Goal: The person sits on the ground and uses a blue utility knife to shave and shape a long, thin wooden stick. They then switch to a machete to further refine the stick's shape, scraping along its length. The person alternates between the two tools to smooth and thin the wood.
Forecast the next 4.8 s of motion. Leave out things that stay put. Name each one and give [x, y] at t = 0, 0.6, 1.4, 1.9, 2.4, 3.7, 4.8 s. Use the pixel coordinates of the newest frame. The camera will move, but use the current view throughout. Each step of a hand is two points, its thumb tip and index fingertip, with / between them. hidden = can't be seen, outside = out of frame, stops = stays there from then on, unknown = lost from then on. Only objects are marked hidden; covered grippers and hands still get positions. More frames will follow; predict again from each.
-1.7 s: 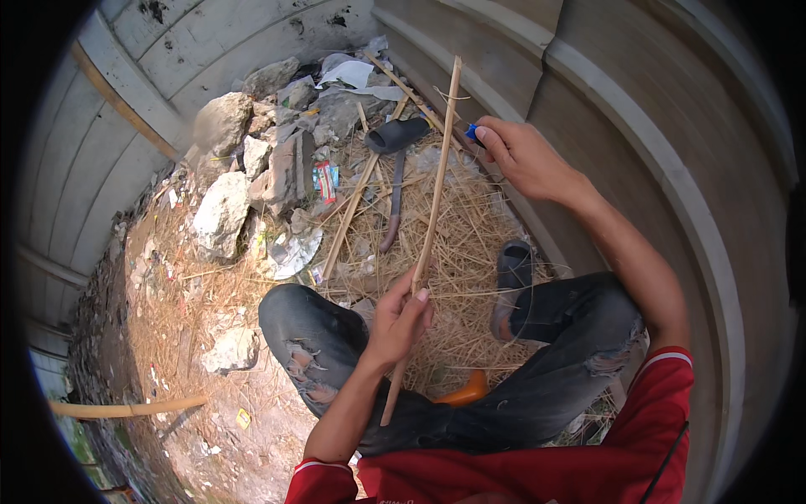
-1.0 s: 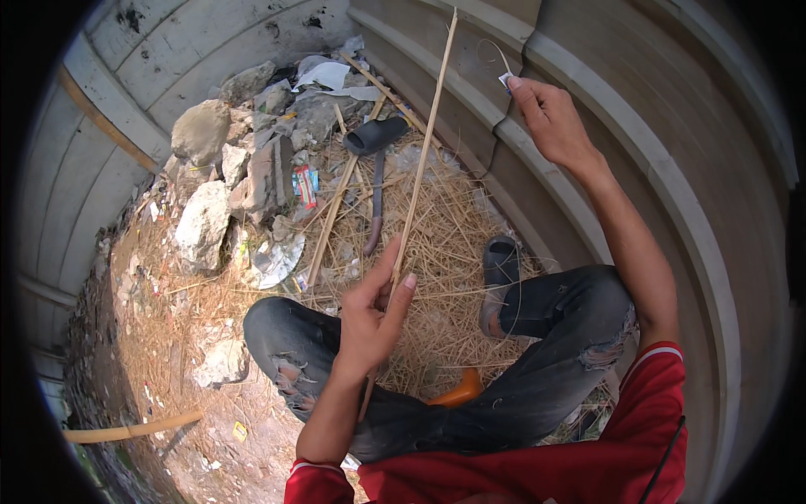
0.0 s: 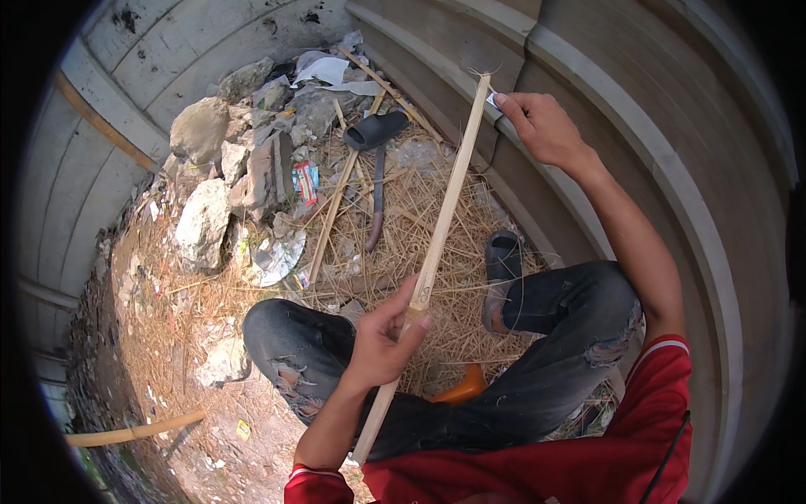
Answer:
long thin wooden stick: [431, 262] [439, 267] [445, 265] [409, 247] [424, 256] [414, 246] [379, 236]
blue utility knife: [499, 102] [517, 88] [516, 92] [435, 150] [456, 145] [450, 111] [393, 198]
left hand: [425, 324]/[414, 279] [434, 325]/[423, 278] [439, 326]/[428, 278] [417, 295]/[399, 253] [428, 307]/[414, 266] [417, 300]/[400, 255] [380, 279]/[378, 239]
right hand: [499, 99]/[510, 112] [517, 85]/[518, 96] [516, 88]/[516, 101] [437, 145]/[444, 153] [460, 141]/[471, 156] [451, 110]/[460, 133] [392, 188]/[410, 197]

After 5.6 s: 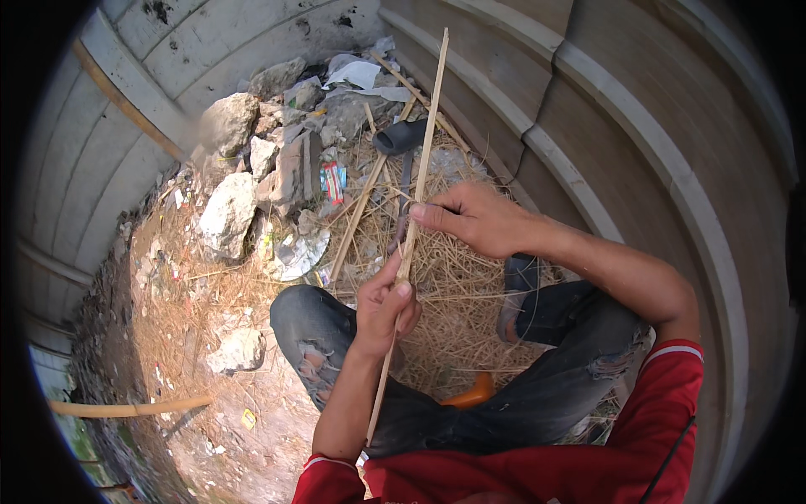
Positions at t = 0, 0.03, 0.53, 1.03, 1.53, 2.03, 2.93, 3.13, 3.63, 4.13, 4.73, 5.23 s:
long thin wooden stick: [411, 237] [412, 236] [409, 238] [410, 238] [409, 235] [413, 234] [429, 270] [430, 262] [407, 234] [415, 191] [420, 182] [435, 176]
blue utility knife: [435, 205] [437, 204] [439, 218] [443, 201] [437, 217] [433, 218] [460, 226] [455, 223] [474, 180] [433, 242] [459, 259] [473, 262]
left hand: [407, 282]/[412, 245] [406, 282]/[412, 244] [406, 284]/[409, 246] [407, 280]/[410, 242] [406, 279]/[408, 241] [411, 279]/[408, 239] [404, 275]/[434, 270] [428, 290]/[438, 267] [412, 269]/[426, 261] [399, 251]/[415, 261] [412, 254]/[420, 251] [411, 251]/[428, 243]
right hand: [417, 217]/[443, 232] [418, 213]/[446, 228] [418, 227]/[447, 237] [420, 214]/[439, 227] [419, 229]/[442, 226] [418, 207]/[443, 234] [464, 220]/[450, 217] [457, 219]/[441, 212] [463, 180]/[479, 187] [428, 251]/[443, 247] [431, 258]/[436, 267] [437, 261]/[456, 277]

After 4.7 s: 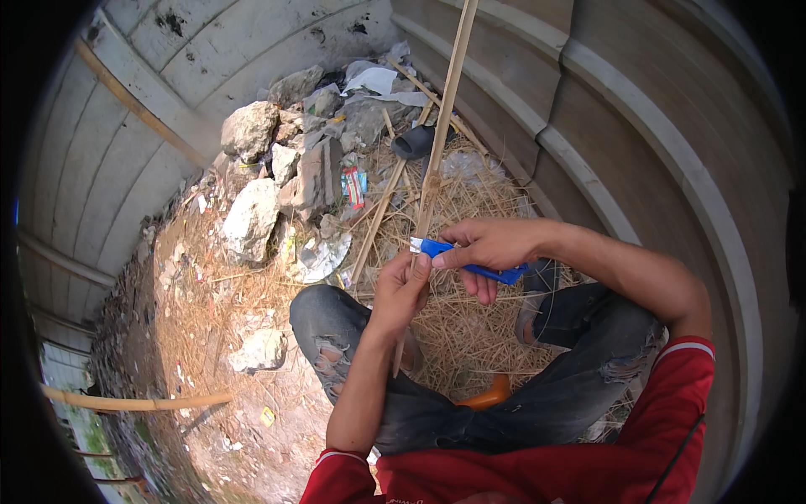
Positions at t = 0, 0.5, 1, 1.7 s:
left hand: [424, 256]/[432, 253] [420, 253]/[438, 245] [428, 253]/[432, 230] [424, 250]/[428, 245]
right hand: [440, 259]/[447, 268] [445, 262]/[464, 278] [444, 262]/[454, 280] [426, 253]/[443, 269]

